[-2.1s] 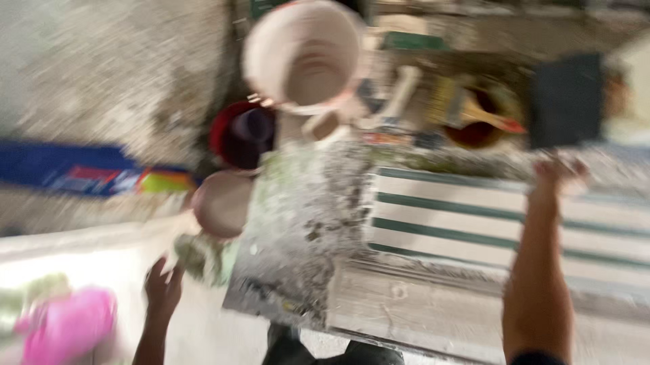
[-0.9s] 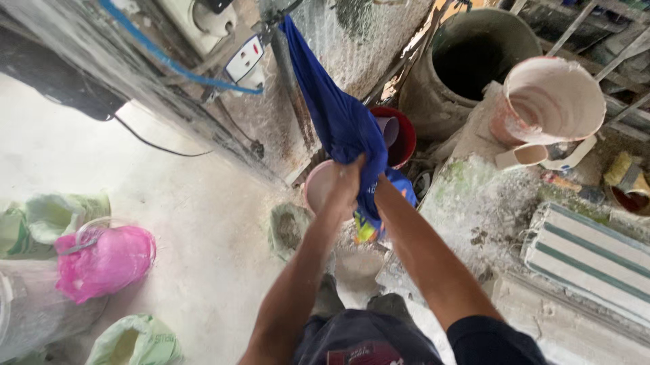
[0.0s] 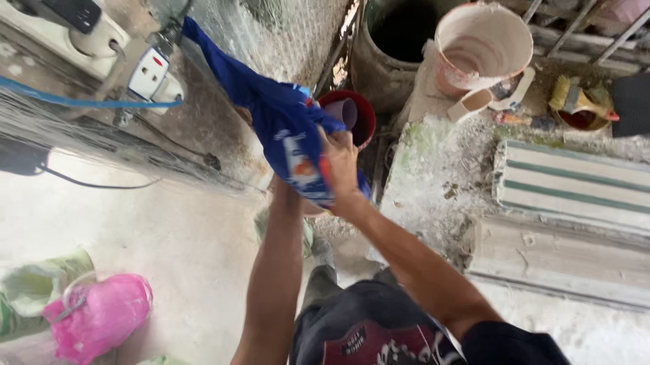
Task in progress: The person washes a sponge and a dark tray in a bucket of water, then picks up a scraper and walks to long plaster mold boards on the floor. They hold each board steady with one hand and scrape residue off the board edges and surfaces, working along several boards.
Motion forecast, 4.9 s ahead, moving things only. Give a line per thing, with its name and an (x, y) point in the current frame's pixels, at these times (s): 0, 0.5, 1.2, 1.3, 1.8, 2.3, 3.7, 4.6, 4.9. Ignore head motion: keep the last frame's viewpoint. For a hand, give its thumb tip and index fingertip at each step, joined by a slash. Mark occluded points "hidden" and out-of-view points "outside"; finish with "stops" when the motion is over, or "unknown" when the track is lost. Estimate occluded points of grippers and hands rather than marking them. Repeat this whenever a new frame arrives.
blue printed cloth: (284, 132) (282, 110) (277, 107) (275, 110) (280, 144) (284, 124) (266, 156) (265, 130) (265, 130)
small metal scraper: (405, 246) (405, 246) (405, 246) (405, 246) (405, 246) (405, 246) (405, 246) (398, 255) (390, 243)
left hand: (281, 109)/(308, 112) (308, 121)/(302, 113) (314, 119)/(312, 116) (312, 127)/(310, 125) (328, 188)/(331, 176) (337, 130)/(341, 140) (308, 202)/(297, 191) (399, 251)/(398, 241) (346, 243)/(342, 238)
right hand: (308, 163)/(311, 138) (296, 118)/(292, 107) (267, 122)/(302, 129) (269, 115)/(308, 118) (315, 52)/(318, 72) (294, 132)/(302, 111) (301, 161)/(311, 157) (421, 259)/(422, 244) (393, 243)/(393, 245)

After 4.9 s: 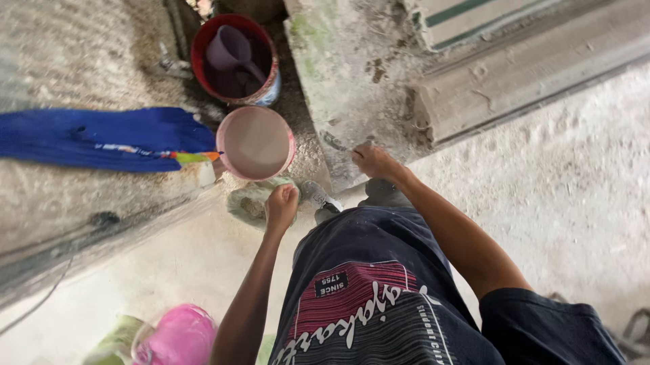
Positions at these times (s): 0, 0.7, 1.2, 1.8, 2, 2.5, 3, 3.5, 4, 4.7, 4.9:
small metal scraper: (347, 149) (375, 172) (336, 154) (371, 115) (311, 116) (339, 162) (332, 129) (349, 152) (432, 181) (487, 137) (511, 119)
left hand: (300, 181)/(296, 177) (280, 196)/(277, 192) (290, 169)/(287, 166) (281, 189)/(278, 188) (281, 182)/(280, 180) (273, 190)/(271, 187) (276, 188)/(274, 185) (285, 170)/(284, 165) (340, 160)/(336, 155) (411, 147)/(404, 145) (414, 153)/(403, 152)
right hand: (344, 151)/(347, 152) (369, 168)/(371, 165) (326, 156)/(329, 153) (373, 127)/(356, 108) (346, 130)/(327, 114) (348, 147)/(327, 153) (345, 140)/(335, 129) (352, 156)/(361, 155) (427, 180)/(430, 169) (487, 142)/(478, 127) (514, 123)/(506, 115)

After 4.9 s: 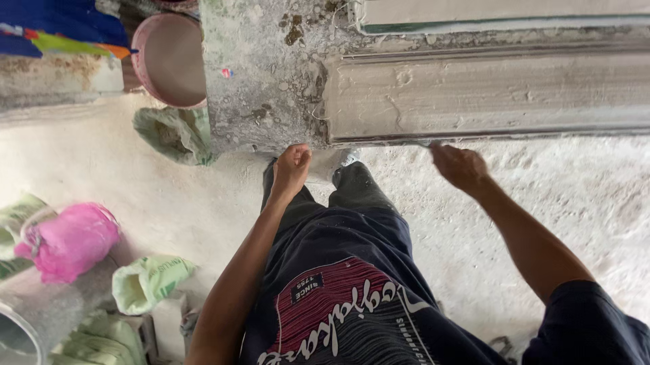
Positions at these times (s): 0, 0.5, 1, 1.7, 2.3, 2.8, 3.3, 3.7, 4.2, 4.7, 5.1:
small metal scraper: (430, 146) (405, 143) (360, 143) (406, 134) (335, 129) (363, 134) (363, 136) (401, 139) (357, 176) (319, 167) (447, 175)
left hand: (314, 145)/(308, 140) (331, 132)/(325, 121) (324, 134)/(319, 120) (328, 127)/(324, 109) (321, 128)/(319, 110) (316, 129)/(313, 113) (309, 129)/(305, 116) (321, 120)/(320, 107) (335, 147)/(355, 111) (314, 166)/(352, 126) (317, 161)/(349, 127)
right hand: (427, 152)/(426, 140) (399, 151)/(401, 135) (362, 151)/(366, 135) (393, 141)/(395, 131) (361, 142)/(365, 133) (372, 145)/(361, 127) (375, 152)/(354, 127) (393, 142)/(380, 120) (355, 181)/(357, 163) (340, 155)/(339, 147) (482, 153)/(458, 149)

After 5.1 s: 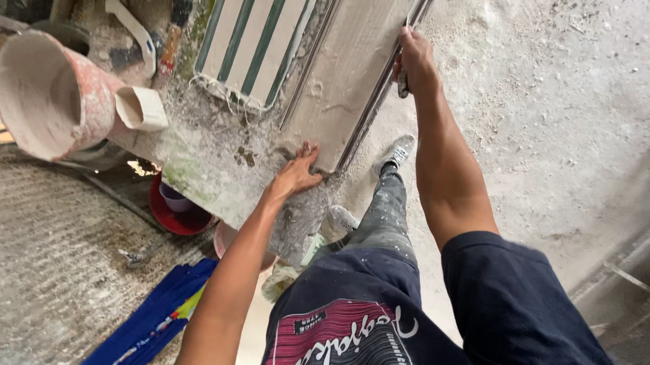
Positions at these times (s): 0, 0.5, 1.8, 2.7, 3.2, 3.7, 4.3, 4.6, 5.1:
small metal scraper: (405, 56) (370, 119) (366, 147) (446, 1) outside outside outside outside outside
left hand: (333, 176)/(324, 133) (360, 64)/(342, 29) (393, 9)/outside outside outside outside outside outside outside
right hand: (395, 10)/(383, 35) (370, 86)/(373, 85) (364, 128)/(371, 116) outside outside outside outside outside outside

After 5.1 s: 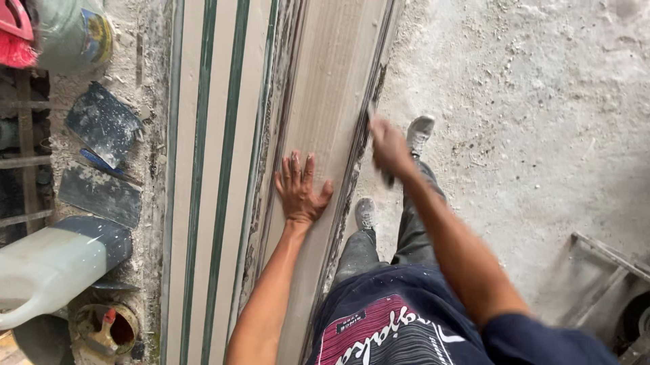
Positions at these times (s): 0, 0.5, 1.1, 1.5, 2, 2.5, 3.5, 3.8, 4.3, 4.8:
small metal scraper: (378, 137) (384, 101) outside outside outside outside outside outside outside outside
left hand: (334, 178)/(312, 146) (359, 23)/outside outside outside outside outside outside outside outside outside
right hand: (366, 113)/(365, 121) (378, 58)/(375, 65) outside outside outside outside outside outside outside outside

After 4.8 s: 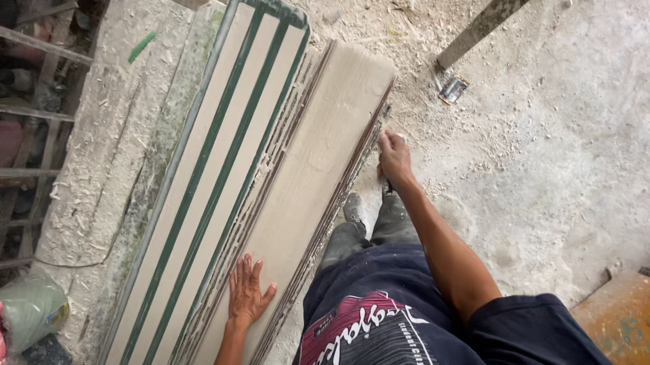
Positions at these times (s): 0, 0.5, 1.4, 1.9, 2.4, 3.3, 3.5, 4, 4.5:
small metal scraper: (386, 152) (388, 126) (377, 130) (368, 150) (382, 110) (366, 156) (388, 87) (423, 68) (408, 91)
left hand: (278, 283)/(260, 253) (273, 237)/(264, 228) (359, 127)/(331, 85) (362, 117)/(337, 78) (369, 104)/(341, 66) (371, 104)/(344, 64) (372, 100)/(344, 63) (369, 105)/(344, 68) (383, 110)/(338, 81)
right hand: (381, 123)/(382, 120) (381, 101)/(383, 102) (374, 112)/(371, 110) (369, 119)/(370, 111) (374, 101)/(369, 106) (374, 103)/(361, 125) (381, 76)/(375, 90) (416, 50)/(409, 52) (409, 92)/(403, 84)

